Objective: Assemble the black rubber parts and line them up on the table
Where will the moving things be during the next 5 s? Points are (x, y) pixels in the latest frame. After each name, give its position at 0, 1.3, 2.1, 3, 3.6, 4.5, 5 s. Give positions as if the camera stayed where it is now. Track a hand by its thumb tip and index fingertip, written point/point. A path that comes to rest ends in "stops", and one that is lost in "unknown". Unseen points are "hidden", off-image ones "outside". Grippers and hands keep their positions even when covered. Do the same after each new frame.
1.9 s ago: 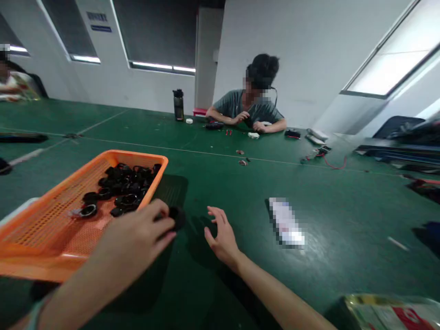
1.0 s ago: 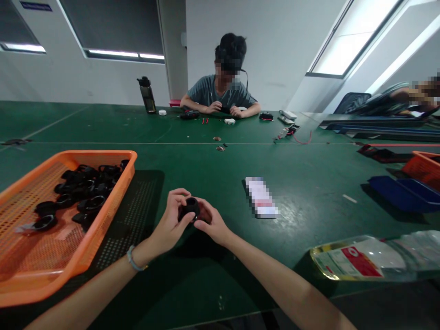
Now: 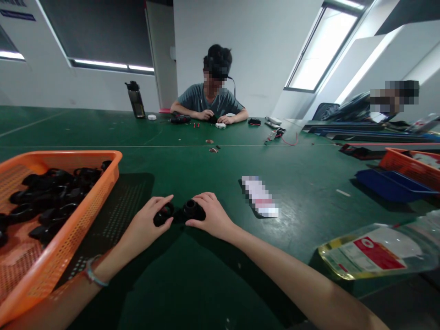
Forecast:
black rubber part: (164, 214) (179, 214) (179, 217) stops
left hand: (170, 216)/(173, 197) (184, 224)/(182, 205) (187, 226)/(185, 208) (187, 228)/(189, 209) stops
right hand: (186, 223)/(188, 205) (194, 221)/(190, 209) (193, 225)/(190, 210) stops

